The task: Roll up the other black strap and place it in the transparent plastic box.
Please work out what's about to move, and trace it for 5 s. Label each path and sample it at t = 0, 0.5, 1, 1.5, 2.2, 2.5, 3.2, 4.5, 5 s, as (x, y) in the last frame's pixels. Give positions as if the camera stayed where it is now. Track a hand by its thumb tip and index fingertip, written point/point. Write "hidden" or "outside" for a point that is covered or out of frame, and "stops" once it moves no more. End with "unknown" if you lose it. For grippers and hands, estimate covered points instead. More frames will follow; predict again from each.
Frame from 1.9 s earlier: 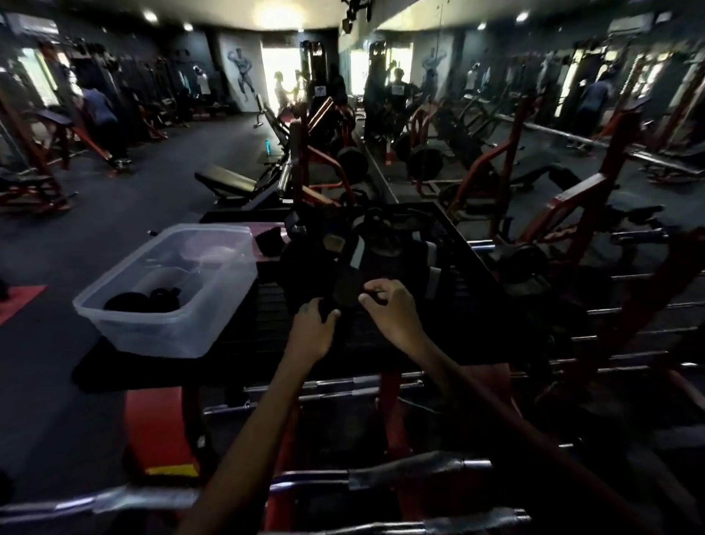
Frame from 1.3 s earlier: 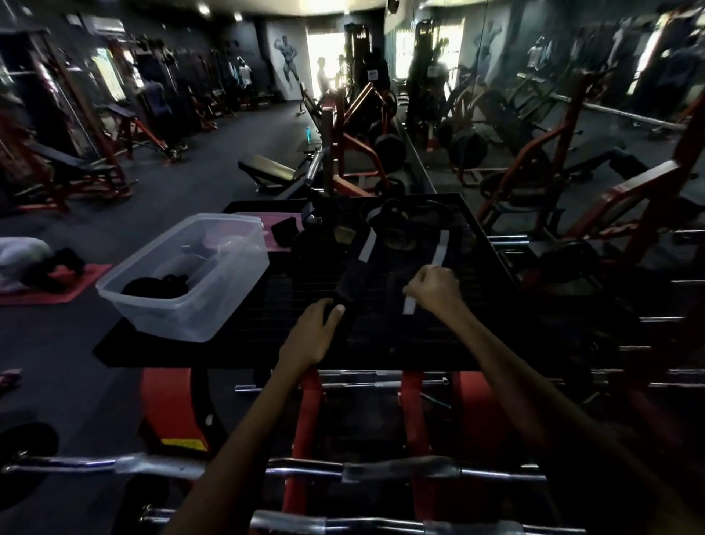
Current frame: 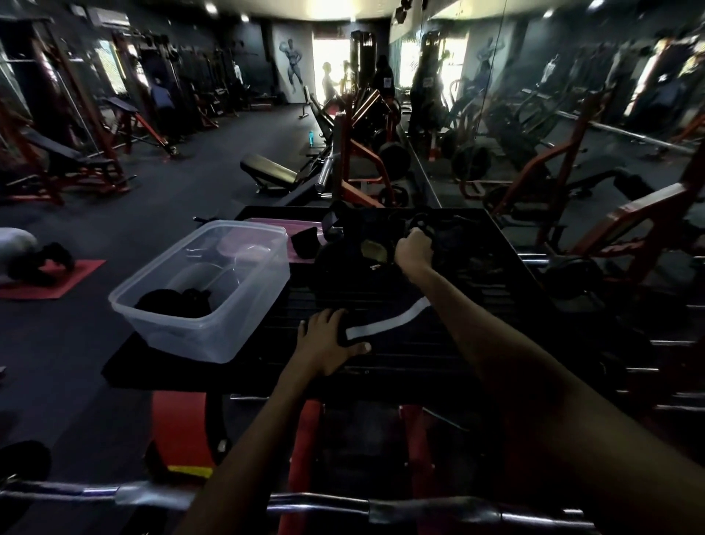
black strap with grey stripe: (416, 232) (378, 274) (373, 282) (365, 296) (361, 325) (362, 353) (338, 366) (338, 385) (338, 382)
black strap with grey stripe: (401, 319) (425, 308) stops
left hand: (368, 342)/(344, 307) (369, 295)/(377, 292) (319, 299)/(331, 287) (317, 309)/(316, 312) (348, 281)/(335, 288) (333, 280)/(345, 286) (330, 300)/(337, 294) (331, 312)/(331, 298) (333, 310)/(337, 301)
right hand: (410, 238)/(412, 235) (368, 313)/(362, 317) (386, 283)/(384, 287) (387, 273)/(378, 268) (358, 306)/(361, 273) (353, 290)/(339, 283) (341, 295)/(359, 264) (351, 303)/(348, 301) (355, 300)/(354, 299)

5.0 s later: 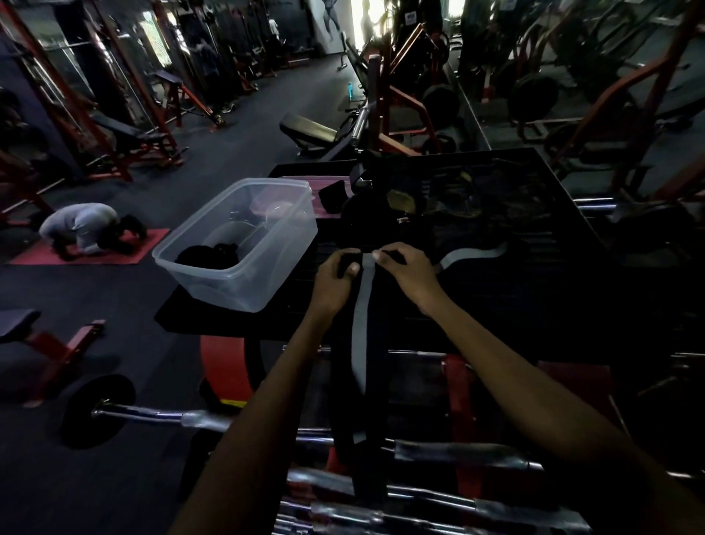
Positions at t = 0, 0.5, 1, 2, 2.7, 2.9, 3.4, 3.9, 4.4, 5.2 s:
black strap with grey stripe: (360, 331) (364, 328) (371, 327) (374, 326) (368, 314) (370, 309) (371, 305) (370, 304) (373, 293) (372, 280)

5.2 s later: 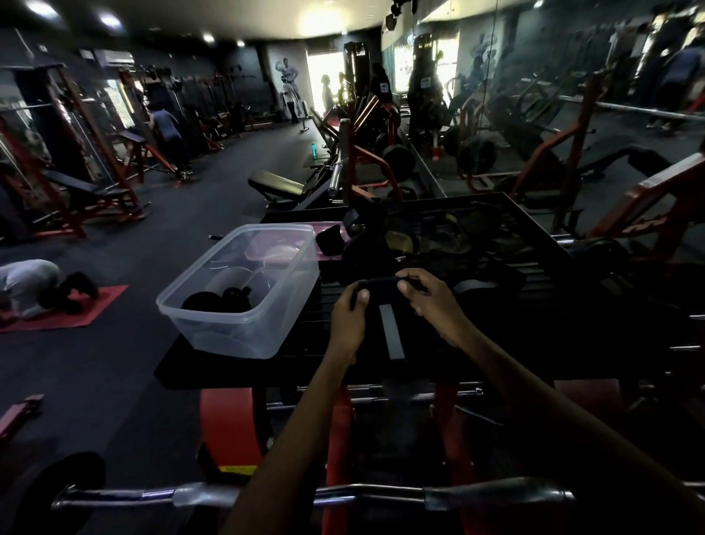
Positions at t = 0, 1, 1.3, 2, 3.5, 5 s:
black strap with grey stripe: (388, 314) (386, 308) (383, 302) (379, 292) (380, 289) (315, 291)
left hand: (364, 292)/(368, 281) (364, 290)/(364, 281) (364, 288)/(363, 280) (361, 292)/(368, 279) (367, 293)/(361, 288) (350, 324)/(339, 314)
right hand: (398, 285)/(394, 281) (396, 286)/(393, 279) (396, 287)/(391, 278) (390, 298)/(384, 286) (382, 295)/(385, 275) (422, 293)/(410, 273)

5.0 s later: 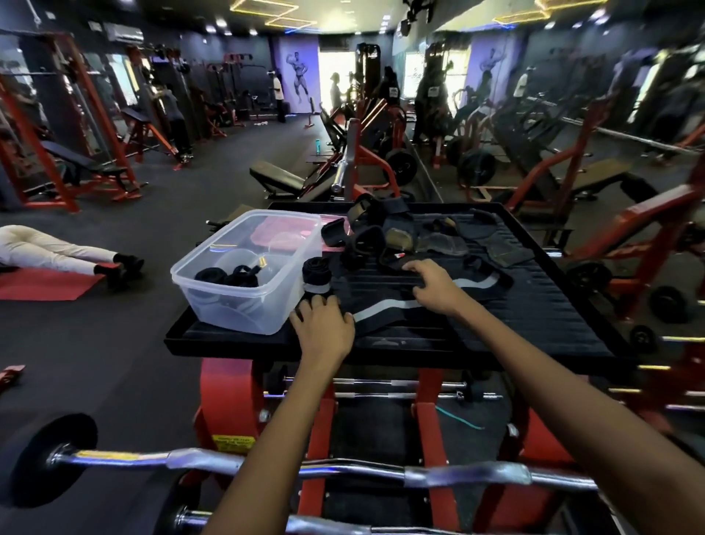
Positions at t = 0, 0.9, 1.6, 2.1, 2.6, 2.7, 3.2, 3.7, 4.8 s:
black strap with grey stripe: (408, 304) (438, 303) (426, 312) (410, 327) (406, 329) (407, 329) (409, 327) (406, 333) (408, 320)
left hand: (348, 310)/(338, 300) (402, 295)/(390, 302) (401, 326)/(408, 334) (392, 281)/(381, 301) (401, 260)/(384, 276) (402, 261)/(387, 273) (400, 264)/(392, 262) stops
right hand: (416, 288)/(406, 268) (486, 269)/(482, 269) (444, 271)/(437, 264) (451, 268)/(439, 258) (428, 270)/(421, 261) (428, 270)/(420, 260) (416, 262)/(414, 256) (412, 268)/(411, 258) (410, 263)/(408, 257)

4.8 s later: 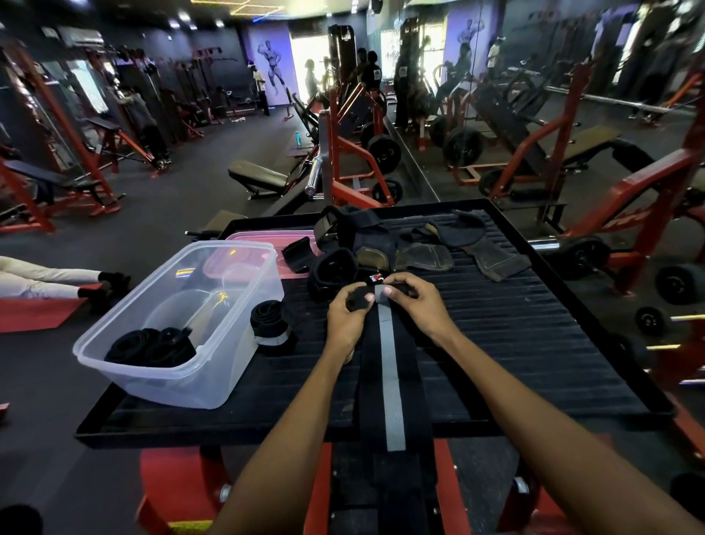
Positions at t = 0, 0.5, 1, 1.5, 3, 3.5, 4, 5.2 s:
black strap with grey stripe: (389, 359) (389, 350) (389, 345) (388, 338) (379, 325) (381, 320) (381, 313) (375, 307)
left hand: (371, 297)/(367, 286) (372, 299)/(369, 287) (372, 298)/(370, 286) (369, 296)/(366, 283) (362, 293)/(361, 287) (365, 291)/(364, 284) (363, 294)/(362, 286) (357, 293)/(361, 284)

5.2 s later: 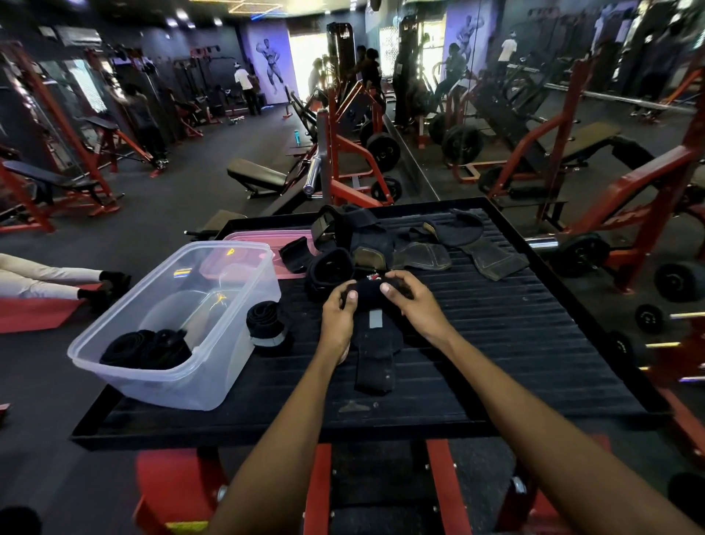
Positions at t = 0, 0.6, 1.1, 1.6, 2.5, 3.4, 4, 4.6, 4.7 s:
black strap with grey stripe: (267, 327) (267, 327) (267, 327) (267, 327) (267, 327) (270, 323) (210, 256) (166, 293) (176, 297)
black strap with grey stripe: (372, 307) (372, 295) (366, 296) (376, 292) (374, 297) (372, 300) (276, 266) (191, 296) (193, 300)
left hand: (354, 293)/(358, 284) (352, 288)/(360, 286) (345, 289)/(348, 277) (362, 296)/(367, 284) (351, 299)/(360, 288) (297, 328)/(254, 328) (230, 260)/(186, 245) (158, 309)/(160, 283) (166, 313)/(167, 302)
right hand: (382, 289)/(380, 281) (383, 294)/(379, 278) (380, 319)/(359, 298) (384, 286)/(385, 282) (374, 299)/(381, 281) (359, 313)/(371, 276) (251, 281)/(265, 246) (193, 308)/(198, 285) (194, 311)/(199, 295)

